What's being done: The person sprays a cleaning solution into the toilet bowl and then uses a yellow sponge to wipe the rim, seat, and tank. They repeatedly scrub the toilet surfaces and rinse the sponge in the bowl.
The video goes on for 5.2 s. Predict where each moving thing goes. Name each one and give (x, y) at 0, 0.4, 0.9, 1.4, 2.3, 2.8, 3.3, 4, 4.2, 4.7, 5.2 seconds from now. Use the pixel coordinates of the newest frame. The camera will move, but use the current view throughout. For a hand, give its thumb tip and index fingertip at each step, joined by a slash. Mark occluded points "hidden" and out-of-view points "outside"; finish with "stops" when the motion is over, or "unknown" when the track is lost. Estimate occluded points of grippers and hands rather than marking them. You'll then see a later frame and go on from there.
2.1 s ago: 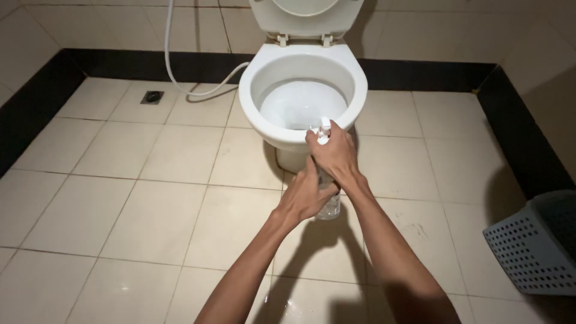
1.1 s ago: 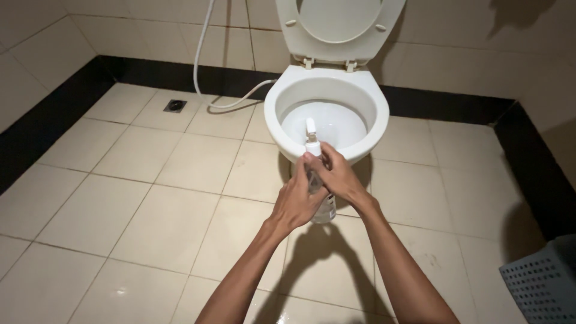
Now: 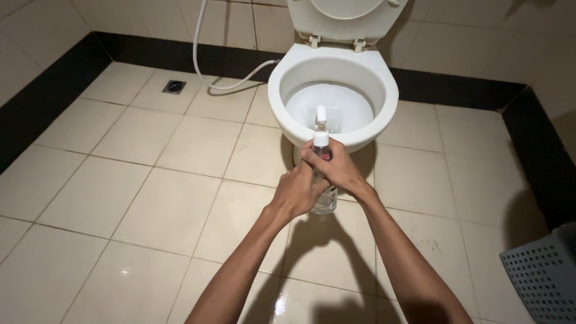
clear spray bottle with white trigger: (323, 168) (327, 170) (324, 164) (313, 120) hidden hidden hidden hidden hidden hidden hidden
left hand: (328, 183)/(313, 162) (334, 182)/(316, 150) (331, 175)/(312, 139) (322, 128)/(300, 91) unknown
right hand: (303, 153)/(306, 153) (309, 152)/(309, 149) (309, 148)/(308, 148) (298, 102)/(296, 107) unknown

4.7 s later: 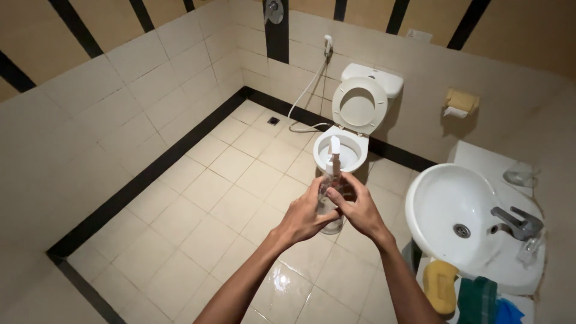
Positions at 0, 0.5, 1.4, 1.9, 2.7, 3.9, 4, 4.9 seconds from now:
clear spray bottle with white trigger: (331, 191) (328, 214) outside outside outside outside outside outside
blue scrub brush: (508, 312) (508, 312) (508, 312) (508, 312) (508, 312) (508, 312) (508, 312) outside
left hand: (338, 212)/(327, 176) (326, 242)/(318, 201) outside outside outside outside outside outside
right hand: (328, 191)/(329, 176) (319, 220)/(324, 198) outside outside outside outside outside outside

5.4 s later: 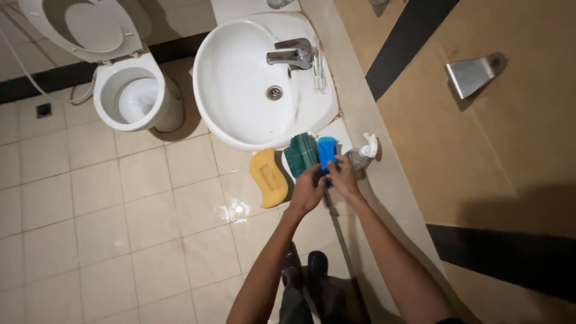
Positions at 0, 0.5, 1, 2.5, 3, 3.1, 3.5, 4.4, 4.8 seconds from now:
yellow sponge: (268, 177) (268, 177) (268, 177) (258, 167) stops
green checked cloth: (302, 157) (300, 161) (298, 164) stops
left hand: (323, 177)/(320, 165) (321, 189)/(316, 172) (314, 193)/(308, 175) (272, 180)/(266, 163) (279, 178)/(268, 165) (276, 179)/(269, 165) (273, 184)/(269, 165) (280, 184)/(270, 167) (286, 187)/(270, 166)
right hand: (329, 162)/(334, 156) (328, 164)/(331, 158) (320, 171)/(327, 152) (287, 177)/(294, 156) (292, 179)/(298, 155) stops

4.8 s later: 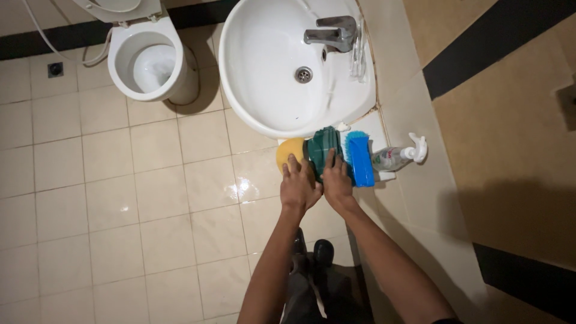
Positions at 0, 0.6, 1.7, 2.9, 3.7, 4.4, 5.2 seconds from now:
yellow sponge: (292, 162) (292, 162) (288, 162) (141, 209) (23, 171) outside outside
left hand: (318, 184)/(302, 158) (319, 187)/(302, 159) (310, 184)/(296, 159) (138, 246)/(103, 216) (21, 194)/outside outside outside
right hand: (323, 175)/(334, 150) (323, 175)/(333, 150) (316, 175)/(321, 147) (157, 224)/(118, 197) (33, 180)/outside outside outside

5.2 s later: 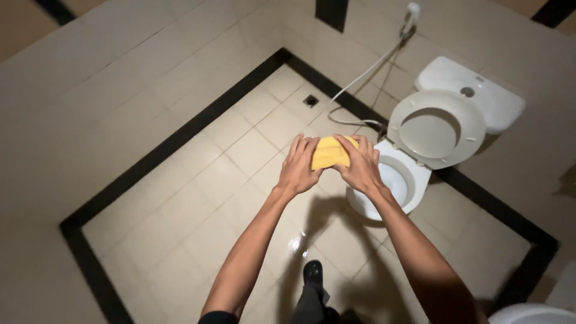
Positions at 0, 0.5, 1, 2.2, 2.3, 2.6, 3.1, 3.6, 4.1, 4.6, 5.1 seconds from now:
yellow sponge: (330, 153) (368, 144) (402, 151) (386, 150) (386, 150) (384, 155) (373, 163) (371, 165) (365, 172) (359, 185) (360, 202)
left hand: (320, 169)/(317, 138) (361, 157)/(360, 128) (390, 163)/(393, 140) (377, 149)/(383, 142) (377, 152)/(383, 143) (374, 156)/(380, 148) (364, 164)/(370, 157) (361, 167)/(366, 162) (355, 174)/(357, 169) (354, 191)/(353, 184) (358, 213)/(354, 199)
right hand: (334, 167)/(336, 136) (371, 158)/(381, 128) (405, 161)/(412, 141) (386, 157)/(393, 149) (386, 158)/(393, 150) (384, 162)/(391, 153) (374, 170)/(380, 162) (372, 171)/(377, 164) (368, 177)/(370, 171) (363, 190)/(365, 181) (368, 206)/(367, 198)

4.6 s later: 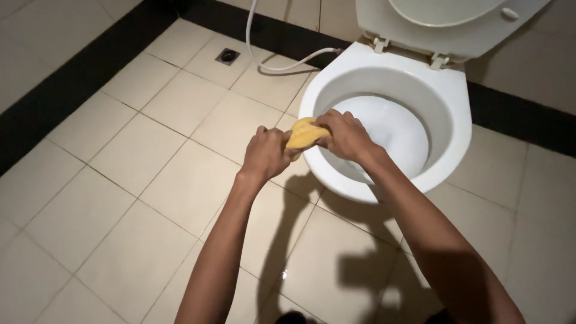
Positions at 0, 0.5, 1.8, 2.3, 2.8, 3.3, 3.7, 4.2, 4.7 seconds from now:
yellow sponge: (305, 135) (315, 171) (453, 210) (476, 193) (487, 150) (496, 115) (495, 97) (485, 97) (481, 122)
left hand: (296, 152)/(291, 137) (316, 198)/(299, 168) (439, 238)/(437, 193) (461, 216)/(461, 181) (462, 162)/(470, 136) (470, 119)/(472, 107) (467, 97)/(467, 95) (465, 100)/(462, 98) (459, 133)/(457, 127)
right hand: (316, 143)/(315, 124) (336, 173)/(328, 157) (473, 221)/(467, 194) (489, 210)/(493, 184) (500, 164)/(505, 144) (506, 127)/(512, 112) (500, 108)/(512, 89) (491, 109)/(498, 98) (493, 135)/(495, 122)

